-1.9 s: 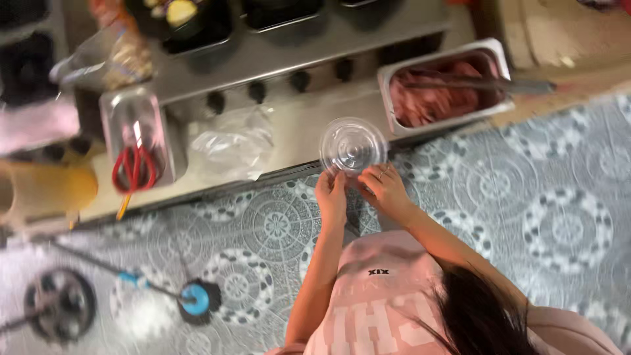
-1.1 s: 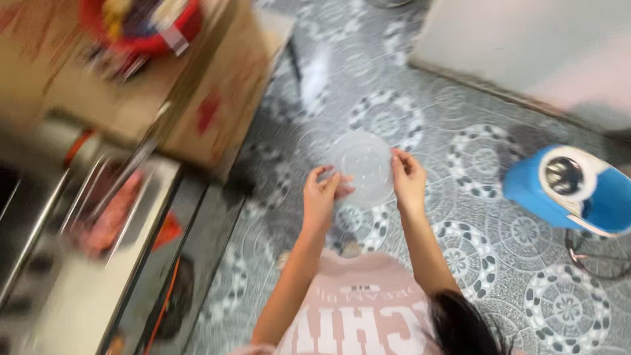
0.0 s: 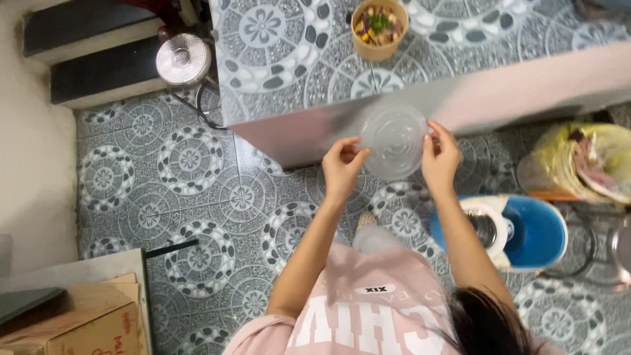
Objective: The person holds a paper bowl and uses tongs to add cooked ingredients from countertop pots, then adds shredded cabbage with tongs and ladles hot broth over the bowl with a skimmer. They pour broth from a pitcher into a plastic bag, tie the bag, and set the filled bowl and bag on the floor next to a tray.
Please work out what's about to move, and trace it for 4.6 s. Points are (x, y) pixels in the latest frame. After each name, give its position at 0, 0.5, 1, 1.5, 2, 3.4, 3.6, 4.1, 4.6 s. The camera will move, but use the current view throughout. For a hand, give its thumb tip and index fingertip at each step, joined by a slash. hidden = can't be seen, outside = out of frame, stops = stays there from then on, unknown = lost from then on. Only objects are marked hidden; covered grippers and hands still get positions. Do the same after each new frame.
clear round plastic lid: (394, 141) (393, 44) (370, 42) (366, 43) (370, 52) (370, 50) (369, 52) (370, 52) (369, 43)
left hand: (367, 152)/(359, 140) (377, 79)/(366, 71) (348, 80)/(339, 77) (341, 77)/(335, 79) (356, 92)/(352, 96) (371, 92)/(368, 95) (370, 94)/(368, 96) (372, 91)/(378, 95) (374, 89)/(344, 92)
right hand: (427, 136)/(431, 121) (413, 60)/(410, 43) (392, 57)/(383, 45) (383, 54)/(368, 37) (386, 60)/(370, 45) (380, 92)/(379, 96) (377, 94)/(379, 102) (375, 93)/(375, 101) (384, 83)/(399, 78)

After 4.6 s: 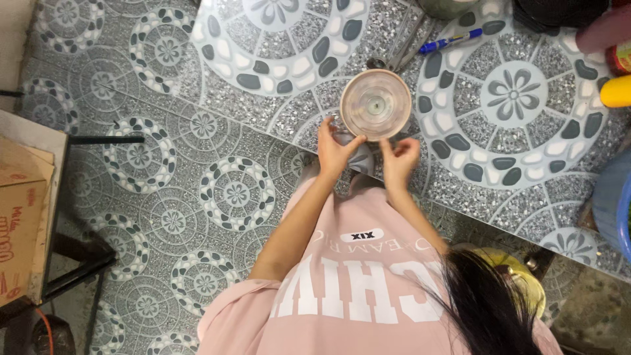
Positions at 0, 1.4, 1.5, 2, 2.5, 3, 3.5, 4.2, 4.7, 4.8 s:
left hand: (365, 135)/(337, 114) (251, 180)/(248, 174) (225, 195)/(222, 193) (140, 279)/(140, 281) outside outside outside outside outside outside
right hand: (380, 132)/(399, 134) (257, 186)/(253, 178) (231, 201)/(222, 194) (137, 272)/(134, 273) outside outside outside outside outside outside

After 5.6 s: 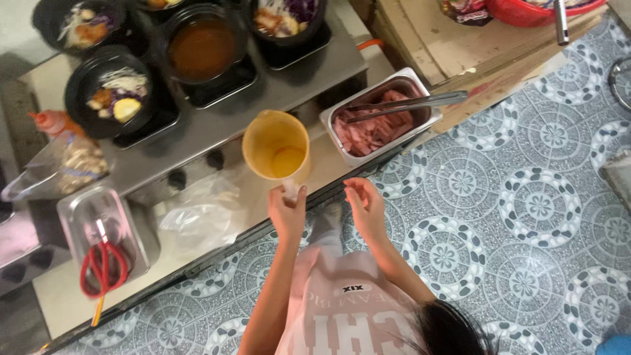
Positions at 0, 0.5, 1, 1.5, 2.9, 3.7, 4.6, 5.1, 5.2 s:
metal pot gripper pliers: hidden hidden hidden hidden outside outside (465, 171) (341, 102) (321, 84)
left hand: (302, 189)/(285, 189) (402, 139)/(399, 144) (568, 175)/(568, 174) outside outside outside (478, 199)/(470, 198) (354, 185)/(347, 182) (322, 176)/(317, 176)
right hand: (348, 189)/(346, 183) (415, 136)/(410, 138) (580, 229)/(588, 224) outside outside outside (473, 178)/(462, 178) (357, 104)/(343, 103) (326, 82)/(315, 82)

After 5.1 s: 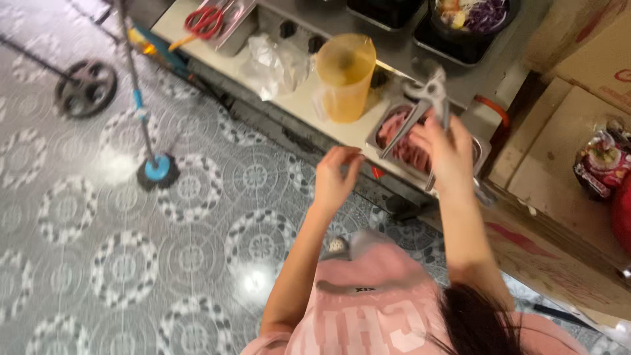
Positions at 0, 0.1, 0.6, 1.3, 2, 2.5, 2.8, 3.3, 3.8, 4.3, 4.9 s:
yellowish plastic pitcher: (345, 77) (345, 77) (345, 77) (340, 90) (312, 48) (314, 25) (319, 22) outside outside outside outside
metal pot gripper pliers: (426, 110) (431, 85) (414, 56) (416, 57) (414, 43) (414, 35) (413, 30) (410, 10) (425, 1) stops
left hand: (360, 159)/(358, 153) (352, 129)/(350, 125) (326, 109)/(313, 112) (323, 150)/(322, 155) (321, 106)/(322, 115) (334, 68)/(332, 83) (345, 57)/(338, 77) (358, 23)/(347, 47) (367, 1)/(360, 26) outside/(365, 20) outside/(365, 22)
right hand: (431, 122)/(427, 115) (436, 88)/(432, 85) (422, 60)/(420, 64) (423, 55)/(424, 70) (412, 57)/(411, 68) (412, 63)/(420, 65) (416, 68)/(416, 68) (412, 60)/(417, 57) (421, 63)/(428, 58) (421, 66)/(434, 66) (419, 73)/(440, 55)

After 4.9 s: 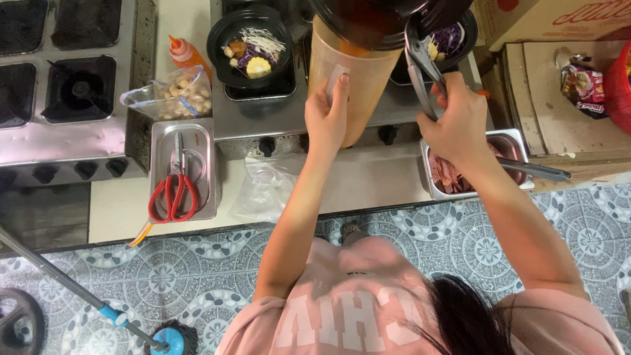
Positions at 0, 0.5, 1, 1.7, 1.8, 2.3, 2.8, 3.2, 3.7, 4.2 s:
yellowish plastic pitcher: (350, 79) (344, 86) (307, 98) (310, 146) (318, 149) (331, 159) (357, 156) (355, 161) stops
metal pot gripper pliers: (421, 65) (409, 77) (400, 60) (348, 78) (350, 81) (388, 101) (384, 191) (388, 196) stops
black broth pot: (389, 14) (377, 14) (369, 13) (349, 34) (349, 36) (352, 62) hidden hidden hidden hidden
clear plastic bag: (268, 189) (268, 189) (268, 189) (268, 189) (268, 189) (268, 189) (268, 189) (268, 189) (249, 188) (224, 188)
left hand: (344, 77)/(344, 97) (335, 85)/(341, 90) (305, 108)/(304, 109) (304, 173)/(310, 185) (306, 180)/(312, 193) (316, 192)/(323, 208) (360, 201)/(360, 212) (349, 208)/(343, 205) (237, 210)/(235, 203) (211, 203)/(203, 194)
right hand: (423, 112)/(439, 91) (416, 116)/(432, 91) (409, 89)/(409, 86) (344, 86)/(353, 89) (347, 86)/(348, 93) (400, 127)/(398, 120) (382, 198)/(394, 179) (393, 200)/(399, 191) (311, 218)/(313, 210) (301, 201)/(303, 200)

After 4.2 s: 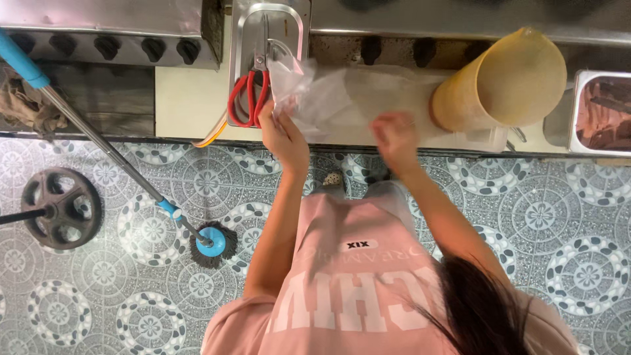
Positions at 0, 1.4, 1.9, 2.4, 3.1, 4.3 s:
clear plastic bag: (314, 97) (382, 102) (378, 104) (356, 111) (353, 100) (360, 106)
left hand: (281, 113)/(274, 101) (381, 129)/(366, 35) (365, 91)/(359, 94) (357, 93)/(349, 99) (339, 130)/(340, 129) (357, 142)/(376, 98)
right hand: (376, 128)/(379, 127) (439, 58)/(432, 67) (421, 56)/(421, 56) (402, 77)/(423, 60) (362, 129)/(354, 123) (405, 123)/(396, 105)

